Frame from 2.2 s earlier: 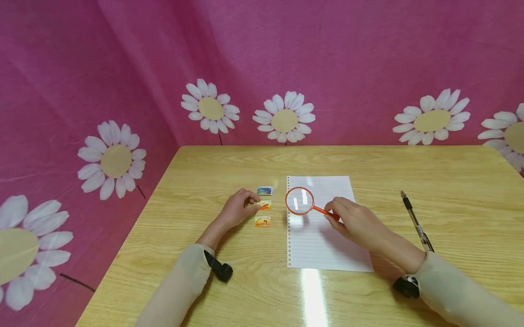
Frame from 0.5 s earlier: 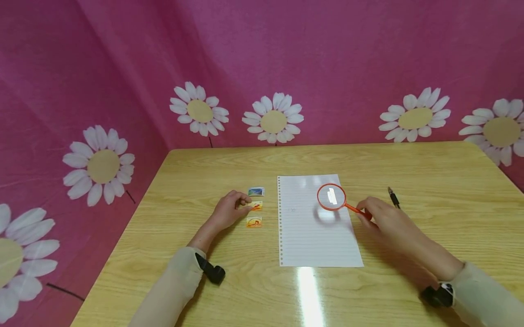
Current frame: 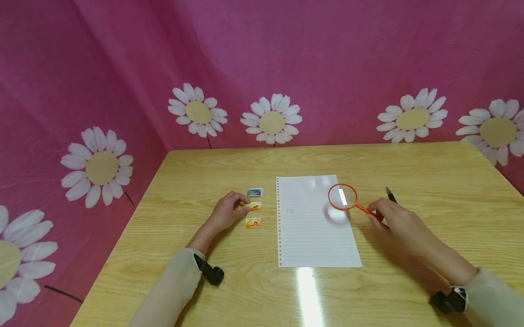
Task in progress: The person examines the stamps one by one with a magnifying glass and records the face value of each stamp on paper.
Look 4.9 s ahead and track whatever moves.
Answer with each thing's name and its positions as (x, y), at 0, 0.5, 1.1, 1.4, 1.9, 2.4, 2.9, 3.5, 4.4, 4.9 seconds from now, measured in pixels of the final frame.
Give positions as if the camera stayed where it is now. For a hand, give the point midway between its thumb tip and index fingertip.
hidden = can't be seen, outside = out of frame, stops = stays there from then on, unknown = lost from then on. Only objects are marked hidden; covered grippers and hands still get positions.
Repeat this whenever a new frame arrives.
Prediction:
red magnifying glass: (355, 203) (366, 204) (368, 201) (372, 198) (374, 201) (375, 204) (374, 205) (369, 208) stops
right hand: (366, 211) (377, 212) (378, 209) (381, 209) (381, 209) (381, 211) (382, 216) (374, 222) (374, 218) (379, 211)

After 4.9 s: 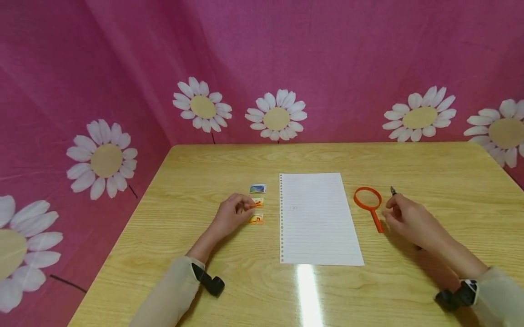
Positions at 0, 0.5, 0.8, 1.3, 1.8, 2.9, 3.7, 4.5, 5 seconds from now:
black pen: (394, 192) (394, 192) (394, 192) (407, 220) (407, 219) (413, 217) (408, 199) (434, 186) (411, 194)
left hand: (258, 206) (262, 221) (272, 232) (283, 241) (286, 245) stops
right hand: (383, 210) (389, 202) (391, 197) (391, 196) (390, 195) (397, 195) (401, 186) (398, 187) (377, 197)

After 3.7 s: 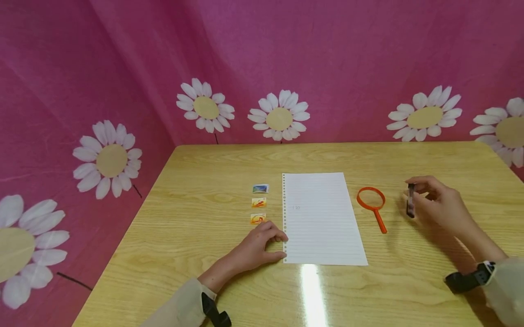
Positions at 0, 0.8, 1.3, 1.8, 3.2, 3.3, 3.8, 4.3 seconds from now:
black pen: (411, 200) (438, 186) (415, 194) (388, 193) (346, 191) stops
right hand: (405, 186) (401, 187) (380, 197) (358, 198) (327, 200) stops

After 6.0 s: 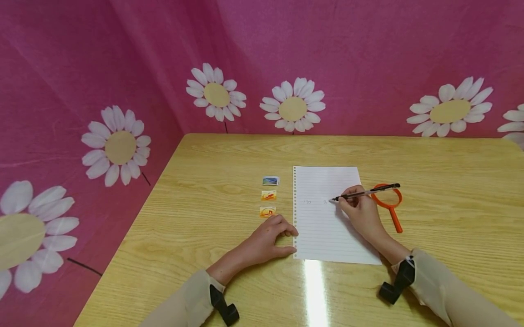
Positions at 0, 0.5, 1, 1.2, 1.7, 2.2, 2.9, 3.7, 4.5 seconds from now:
black pen: (365, 193) (365, 191) (365, 191) (367, 191) (368, 192) (372, 192) (396, 195) (445, 203) (478, 209)
right hand: (341, 197) (342, 198) (342, 197) (342, 195) (342, 195) (344, 193) (363, 195) (403, 197) (432, 200)

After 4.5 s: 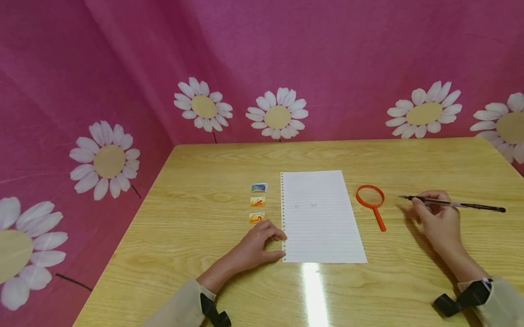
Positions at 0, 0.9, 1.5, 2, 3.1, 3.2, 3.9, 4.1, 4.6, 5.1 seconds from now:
black pen: (452, 203) (437, 209) (412, 210) (406, 211) (404, 219) (405, 220) (407, 205) stops
left hand: (287, 243) (288, 243) (288, 244) (288, 244) (287, 243) (287, 243) (276, 217) (270, 208) (259, 193) (258, 186)
right hand: (410, 197) (415, 190) (412, 189) (401, 188) (391, 193) (390, 193) (385, 197) (382, 200) (379, 210) (378, 218)

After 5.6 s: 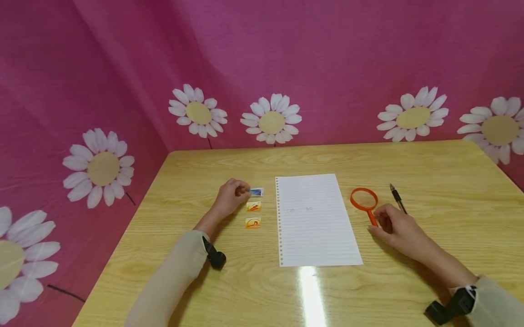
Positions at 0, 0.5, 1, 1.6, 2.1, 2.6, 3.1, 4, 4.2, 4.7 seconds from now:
red magnifying glass: (368, 209) (369, 209) (369, 208) (371, 208) (368, 202) (360, 203) (340, 202) (318, 200) (313, 200) (303, 200)
right hand: (371, 221) (371, 220) (377, 218) (381, 216) (379, 212) (373, 212) (353, 211) (332, 207) (326, 207) (317, 207)

